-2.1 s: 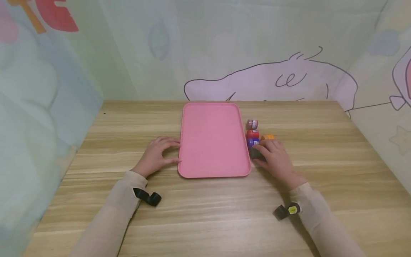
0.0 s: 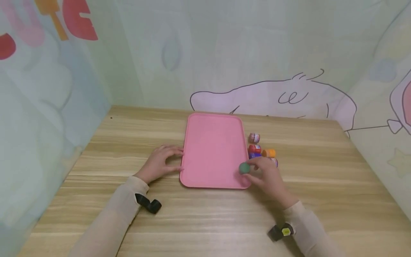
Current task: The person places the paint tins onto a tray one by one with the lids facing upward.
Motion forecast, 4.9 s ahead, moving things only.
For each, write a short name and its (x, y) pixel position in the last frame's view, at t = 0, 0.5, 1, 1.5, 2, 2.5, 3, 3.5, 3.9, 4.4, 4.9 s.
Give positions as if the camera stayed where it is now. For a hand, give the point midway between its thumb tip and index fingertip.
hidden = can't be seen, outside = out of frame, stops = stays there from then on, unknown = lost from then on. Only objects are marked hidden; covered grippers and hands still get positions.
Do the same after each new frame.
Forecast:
green paint tin: (245, 168) (237, 171) (231, 172) stops
right hand: (237, 168) (228, 172) (223, 172) (222, 172) (225, 169) (238, 160) (247, 154) (249, 154) (247, 156) (244, 157) (243, 156)

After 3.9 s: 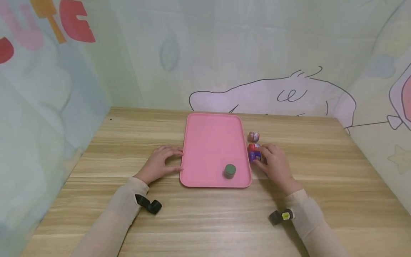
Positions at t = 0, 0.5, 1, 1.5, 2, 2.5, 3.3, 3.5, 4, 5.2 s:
dark blue paint tin: (255, 156) (255, 157) (253, 157) (254, 157) (254, 156) (249, 156) (239, 159) (237, 160) (233, 160) (230, 160)
right hand: (246, 155) (243, 156) (243, 155) (245, 155) (244, 154) (240, 156) (231, 159) (229, 160) (225, 160) (223, 159)

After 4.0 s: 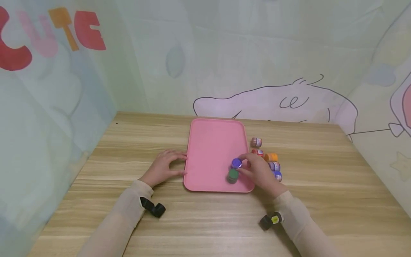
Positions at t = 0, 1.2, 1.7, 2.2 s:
right hand: (228, 164) (226, 163) (227, 162) (233, 157)

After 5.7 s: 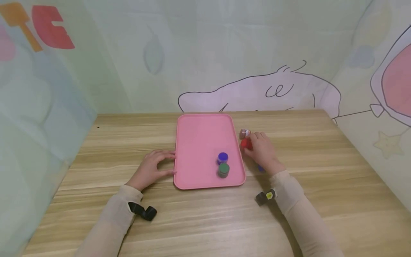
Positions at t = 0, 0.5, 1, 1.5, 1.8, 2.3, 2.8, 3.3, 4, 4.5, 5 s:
red paint tin: (246, 143) (242, 143) (237, 144) (230, 148) (227, 148) (224, 148) stops
right hand: (237, 143) (233, 143) (229, 145) (221, 148) (220, 148) (216, 148) (215, 149) (216, 149) (219, 148) (226, 146) (237, 145)

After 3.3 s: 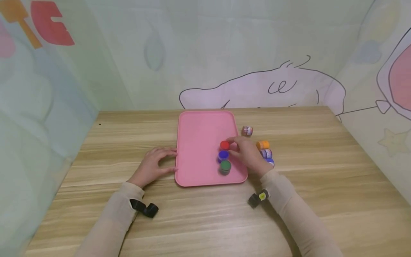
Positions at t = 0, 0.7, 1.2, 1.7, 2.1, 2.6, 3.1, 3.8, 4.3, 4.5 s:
orange paint tin: (263, 145) (263, 145) (263, 145) (263, 145) (263, 145) (262, 145) (263, 143) (262, 141) (263, 138) (262, 136)
right hand: (218, 146) (220, 145) (228, 144) (239, 143) (250, 142) (253, 144) (251, 142) (251, 143) (254, 138) (253, 137)

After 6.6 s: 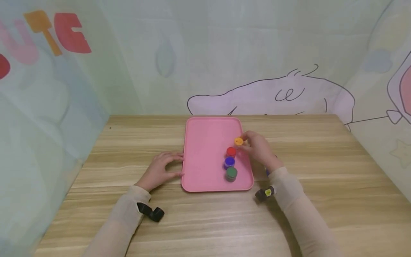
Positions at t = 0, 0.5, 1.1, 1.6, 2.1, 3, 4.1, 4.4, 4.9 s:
right hand: (230, 143) (226, 144) (225, 143) (225, 143) (226, 142) (237, 138) (245, 137) (244, 139) (244, 141)

